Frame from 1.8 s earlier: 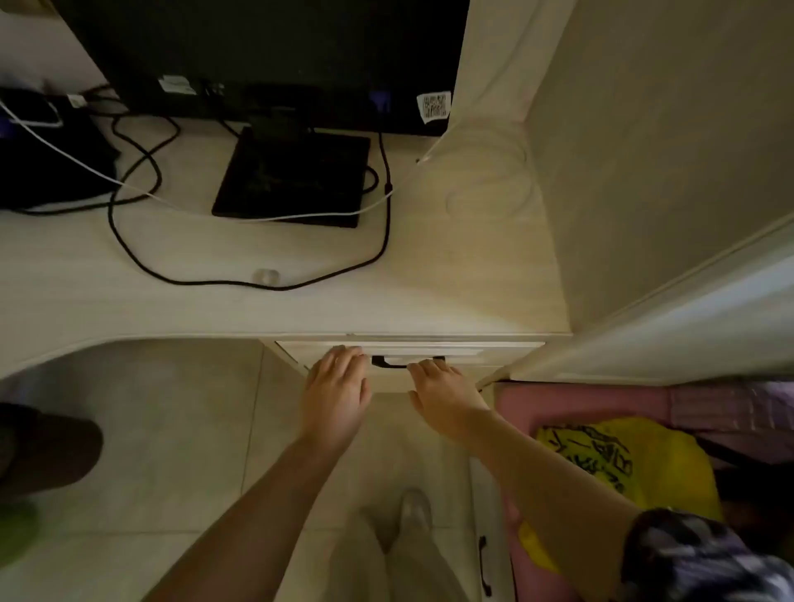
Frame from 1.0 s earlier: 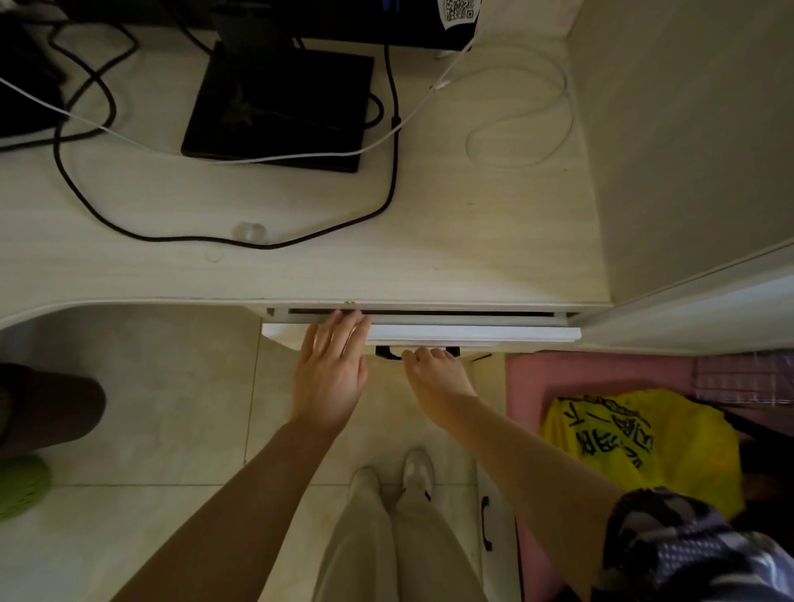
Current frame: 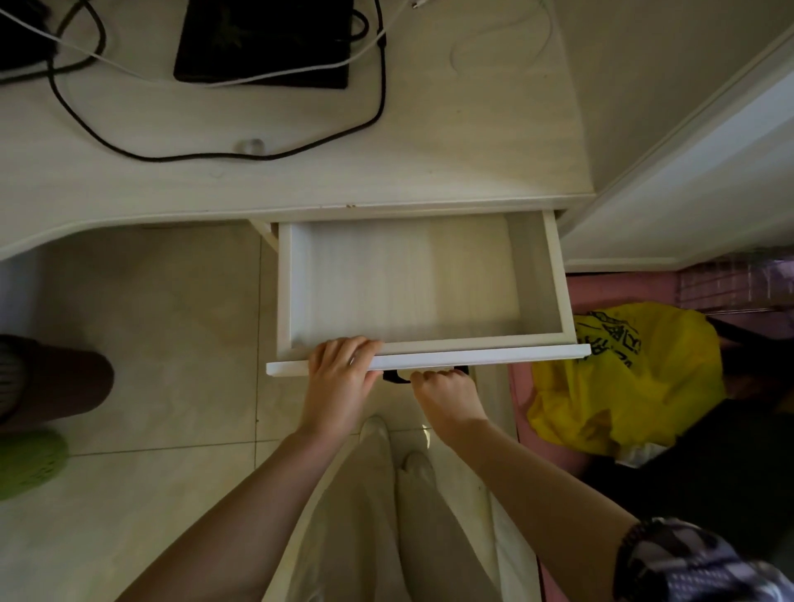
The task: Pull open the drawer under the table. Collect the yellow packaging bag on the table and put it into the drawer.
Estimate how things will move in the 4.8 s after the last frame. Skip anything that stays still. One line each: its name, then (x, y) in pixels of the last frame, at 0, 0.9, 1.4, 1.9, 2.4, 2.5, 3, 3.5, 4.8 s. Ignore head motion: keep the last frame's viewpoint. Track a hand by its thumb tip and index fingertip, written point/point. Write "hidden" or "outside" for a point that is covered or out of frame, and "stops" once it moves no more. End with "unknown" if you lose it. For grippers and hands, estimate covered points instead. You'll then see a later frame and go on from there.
white wooden drawer: (424, 288) (423, 302) (427, 304) (448, 283) (448, 283) (448, 283) hidden hidden hidden
left hand: (374, 373)/(375, 345) (384, 446)/(384, 414) (358, 459)/(355, 419) (148, 551)/(151, 520) outside outside outside outside outside
right hand: (444, 436)/(433, 416) (460, 489)/(445, 453) (436, 467)/(420, 441) (224, 491)/(223, 463) outside outside outside outside outside

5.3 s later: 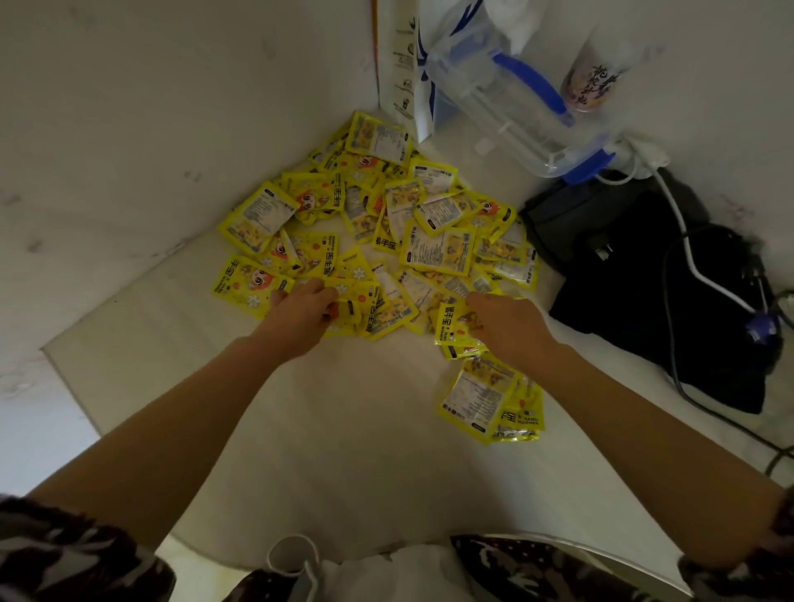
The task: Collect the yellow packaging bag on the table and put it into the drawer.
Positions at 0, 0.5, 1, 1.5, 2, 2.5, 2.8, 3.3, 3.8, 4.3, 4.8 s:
bunch of yellow packets: (333, 310) (341, 310) (344, 318) (335, 313) (246, 295) (259, 288) (258, 295) (257, 326) (320, 400) (372, 478) outside
bunch of yellow packets: (465, 326) (464, 330) (466, 331) (444, 320) (361, 281) (348, 274) (348, 277) (370, 288) (444, 358) (484, 510) outside
left hand: (327, 314)/(331, 305) (341, 305)/(348, 284) (335, 319)/(351, 297) (329, 319)/(322, 315) (237, 294)/(243, 277) (249, 276)/(261, 267) (252, 282)/(270, 259) (254, 325)/(239, 316) (316, 396)/(310, 382) (365, 470)/(366, 454) outside/(439, 592)
right hand: (472, 325)/(469, 306) (475, 325)/(473, 305) (473, 327)/(473, 306) (444, 323)/(443, 296) (364, 280)/(379, 278) (350, 270)/(360, 269) (349, 269)/(358, 267) (369, 272)/(379, 267) (438, 339)/(457, 324) (489, 487)/(511, 473) outside

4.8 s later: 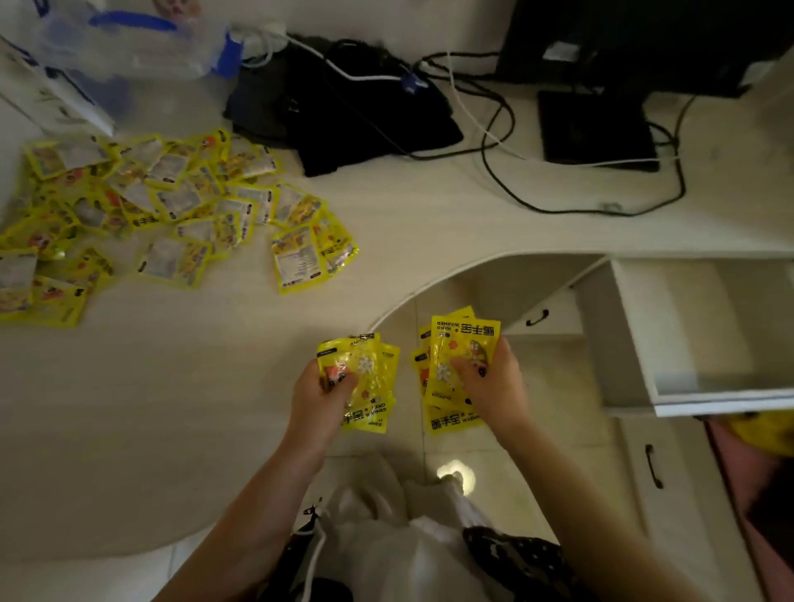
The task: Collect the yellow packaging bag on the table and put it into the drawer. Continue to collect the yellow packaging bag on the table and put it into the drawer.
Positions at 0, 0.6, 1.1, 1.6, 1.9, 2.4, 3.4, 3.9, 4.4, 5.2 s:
bunch of yellow packets: (357, 381) (576, 468) (707, 455) (712, 362) (705, 347) (657, 361) (656, 362) (658, 365) (658, 365) hidden
bunch of yellow packets: (458, 370) (694, 513) outside outside outside (723, 337) (684, 353) (684, 353) (684, 353) hidden
left hand: (354, 376)/(350, 365) (579, 461)/(575, 455) (712, 449)/(706, 442) (714, 357)/(711, 354) (708, 340)/(701, 337) (659, 353)/(648, 352) (659, 369)/(641, 360) (704, 377)/(687, 368) (616, 467)/(599, 454) (393, 396)/(381, 390)
right hand: (455, 358)/(466, 342) (693, 494)/(704, 486) outside outside outside (725, 328)/(718, 323) (744, 354)/(726, 347) (749, 353)/(726, 343) (655, 408)/(630, 396) (440, 327)/(425, 319)

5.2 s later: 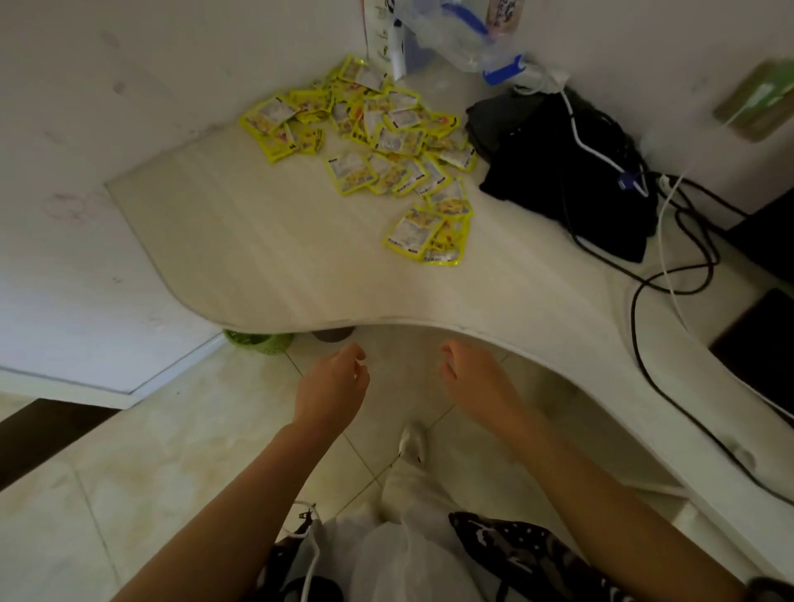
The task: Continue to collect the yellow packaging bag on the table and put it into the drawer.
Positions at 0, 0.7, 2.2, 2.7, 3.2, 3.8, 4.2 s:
bunch of yellow packets, white label on top: (414, 231) (414, 231) (379, 227) (347, 179) (348, 165) (354, 165) (333, 158)
bunch of yellow packets, cartoon face on top: (447, 237) (447, 237) (438, 232) (434, 224) (444, 198) (442, 195) (456, 189)
left hand: (362, 361)/(362, 352) (400, 225)/(394, 219) (363, 227)/(364, 218) (347, 190)/(343, 181) (354, 165)/(340, 172) (358, 167)/(343, 168) (338, 162)/(324, 160)
right hand: (444, 357)/(443, 344) (463, 232)/(466, 233) (434, 237)/(466, 227) (431, 229)/(449, 222) (440, 193)/(464, 193) (433, 194)/(461, 191) (447, 186)/(475, 185)

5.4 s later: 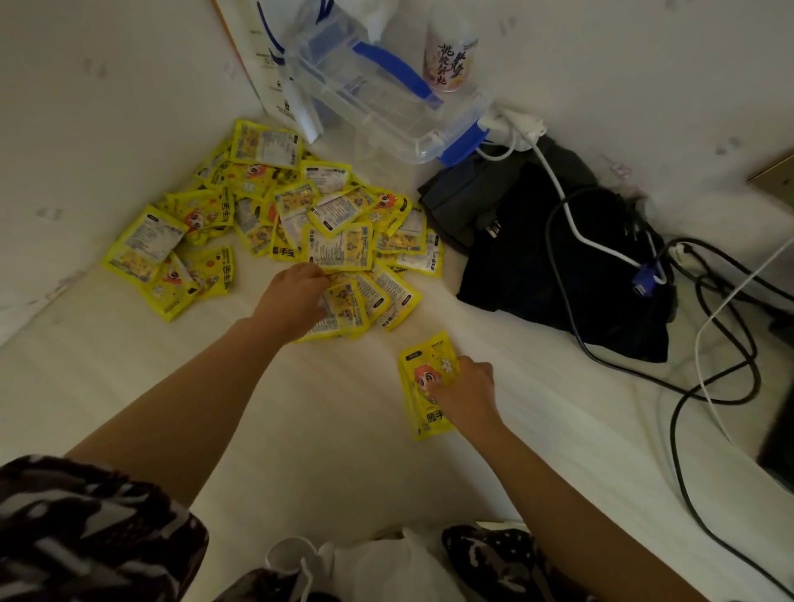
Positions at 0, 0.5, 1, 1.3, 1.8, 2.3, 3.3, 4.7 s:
bunch of yellow packets, white label on top: (333, 308) (317, 332) (325, 403) (337, 438) (315, 532) outside outside outside
bunch of yellow packets, cartoon face on top: (431, 384) (433, 377) (462, 369) (469, 410) (447, 560) outside outside outside
left hand: (325, 312)/(326, 282) (310, 334)/(298, 311) (328, 403)/(324, 392) (340, 436)/(334, 426) (318, 534)/(318, 514) outside outside outside
right hand: (432, 380)/(449, 369) (432, 369)/(448, 365) (461, 360)/(474, 351) (467, 404)/(484, 393) (444, 561)/(462, 548) outside outside outside

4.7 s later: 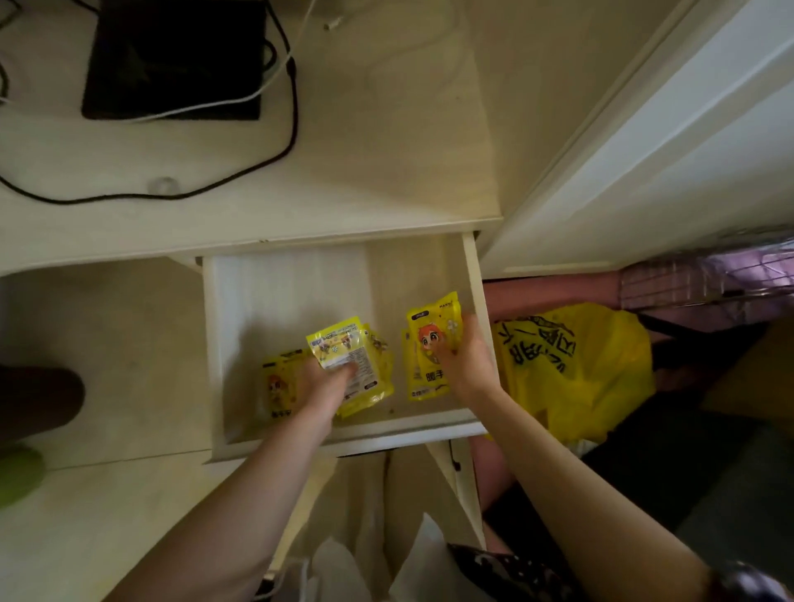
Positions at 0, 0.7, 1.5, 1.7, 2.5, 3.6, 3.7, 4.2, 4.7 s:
bunch of yellow packets, white label on top: (350, 365) (365, 370) (365, 376) (365, 376) (365, 376) hidden hidden hidden hidden
bunch of yellow packets, cartoon face on top: (434, 345) (414, 352) (416, 349) (416, 349) (416, 349) hidden hidden hidden hidden
left hand: (355, 361)/(344, 357) (356, 372)/(350, 374) (264, 428)/(262, 415) (219, 482)/(221, 461) outside outside outside outside outside
right hand: (439, 335)/(450, 319) (432, 357)/(435, 347) (390, 387)/(387, 366) (327, 415)/(325, 391) outside outside outside outside outside

